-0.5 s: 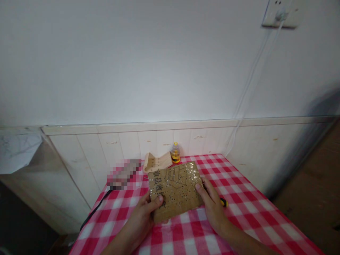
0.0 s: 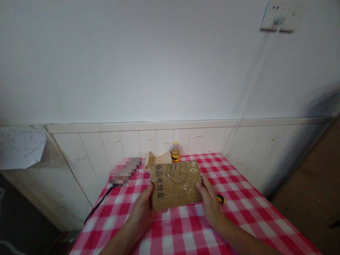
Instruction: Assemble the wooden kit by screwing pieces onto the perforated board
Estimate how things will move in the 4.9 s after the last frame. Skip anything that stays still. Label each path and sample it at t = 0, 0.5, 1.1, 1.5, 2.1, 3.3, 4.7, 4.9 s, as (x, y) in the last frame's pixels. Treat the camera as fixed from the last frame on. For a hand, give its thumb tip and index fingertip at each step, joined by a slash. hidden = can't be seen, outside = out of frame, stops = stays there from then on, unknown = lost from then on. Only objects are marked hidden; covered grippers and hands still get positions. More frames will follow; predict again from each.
left hand: (157, 180)/(163, 177) (155, 181)/(164, 181) (154, 181)/(162, 178) (154, 182)/(163, 178) (154, 182)/(163, 179) (154, 184)/(161, 182) (155, 186)/(162, 183) (155, 187)/(162, 183)

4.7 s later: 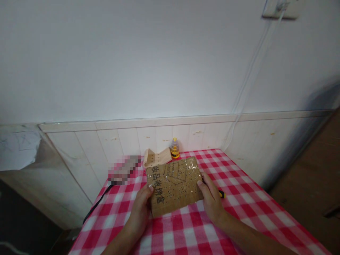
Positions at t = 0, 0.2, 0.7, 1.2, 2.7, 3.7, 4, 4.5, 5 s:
perforated cardboard board: (175, 186) (174, 187) (178, 190) (183, 184) (185, 213) (185, 225) (188, 222) (192, 216) (187, 208)
curved wooden piece with holes: hidden hidden hidden (154, 166) (155, 162) (191, 212) (187, 218) (192, 210) (178, 203)
left hand: (154, 184)/(161, 180) (154, 184)/(161, 181) (161, 190)/(155, 177) (166, 196)/(163, 181) (168, 198)/(171, 197) (160, 199)/(158, 192) unknown
right hand: (197, 179)/(192, 177) (197, 179)/(193, 178) (197, 179)/(193, 167) (191, 180)/(189, 169) (164, 156)/(167, 155) (189, 174)/(192, 178) (181, 180)/(186, 185) (191, 175)/(193, 180) (177, 173)/(179, 179)

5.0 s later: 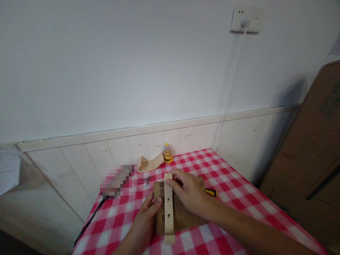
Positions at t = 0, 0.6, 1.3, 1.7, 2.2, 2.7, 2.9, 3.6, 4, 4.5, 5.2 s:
perforated cardboard board: (182, 211) (173, 198) stops
curved wooden piece with holes: (169, 208) (153, 199) (156, 195) (156, 197) (156, 201) (162, 199) (159, 198) (155, 200) (149, 202) (158, 200) (156, 200)
left hand: (163, 196)/(161, 182) (161, 202)/(158, 183) (161, 198)/(154, 188) (161, 201)/(155, 188) (163, 202)/(157, 187) (167, 203)/(156, 189) (165, 199)/(156, 187) (159, 200)/(155, 186) (153, 200)/(153, 187) (161, 200)/(155, 186) (160, 200)/(155, 185)
right hand: (169, 179)/(171, 184) (186, 174)/(188, 162) (184, 188)/(187, 170) (183, 188)/(187, 169) (183, 187)/(186, 168) (182, 187)/(185, 171) stops

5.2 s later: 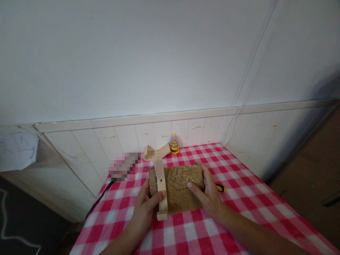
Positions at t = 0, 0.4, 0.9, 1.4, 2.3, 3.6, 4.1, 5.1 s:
perforated cardboard board: (177, 189) (177, 189) (177, 189) (177, 189) (177, 189) (179, 198) (178, 195) (178, 194)
curved wooden piece with holes: (161, 189) (161, 189) (162, 189) (162, 189) (162, 190) (170, 193) (185, 194) (188, 195)
left hand: (165, 189)/(161, 175) (166, 189)/(161, 175) (167, 190)/(160, 174) (166, 191)/(161, 177) (166, 190)/(161, 177) (173, 198)/(164, 179) (170, 194)/(165, 178) (169, 192)/(164, 179)
right hand: (190, 181)/(195, 164) (190, 181)/(195, 163) (190, 182)/(195, 165) (191, 181)/(195, 164) (190, 180)/(194, 164) (172, 173)/(175, 178) (189, 175)/(190, 178) (189, 176)/(191, 180)

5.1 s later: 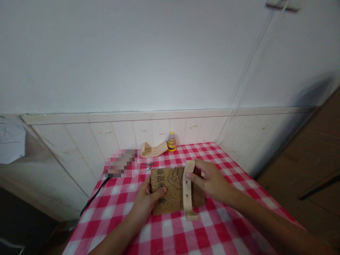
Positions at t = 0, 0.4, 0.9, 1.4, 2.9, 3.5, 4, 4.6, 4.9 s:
curved wooden piece with holes: (187, 190) (169, 186) (165, 188) (165, 187) (164, 187) (164, 187) (165, 187) (165, 187) (161, 190)
right hand: (188, 172)/(190, 175) (168, 171)/(173, 175) (164, 172)/(169, 176) (168, 174)/(165, 170) (190, 167)/(187, 159) (195, 168)/(191, 162) (192, 172)/(189, 163) stops

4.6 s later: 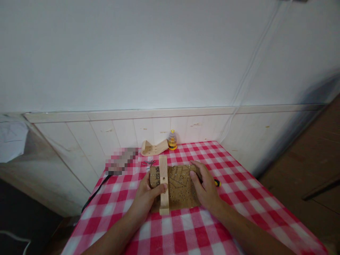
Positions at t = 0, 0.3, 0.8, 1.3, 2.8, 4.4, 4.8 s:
curved wooden piece with holes: (164, 185) (160, 188) (163, 187) (164, 187) (159, 184) (154, 205) (160, 226)
left hand: (168, 183)/(163, 170) (165, 187)/(163, 171) (167, 185)/(164, 171) (169, 185)/(164, 171) (163, 181)/(162, 171) (153, 198)/(150, 179) (158, 206)/(155, 188)
right hand: (193, 170)/(190, 162) (194, 170)/(191, 163) (194, 170)/(191, 163) (194, 170)/(192, 162) (197, 167)/(193, 161) (192, 180)/(191, 171) (191, 187)/(187, 178)

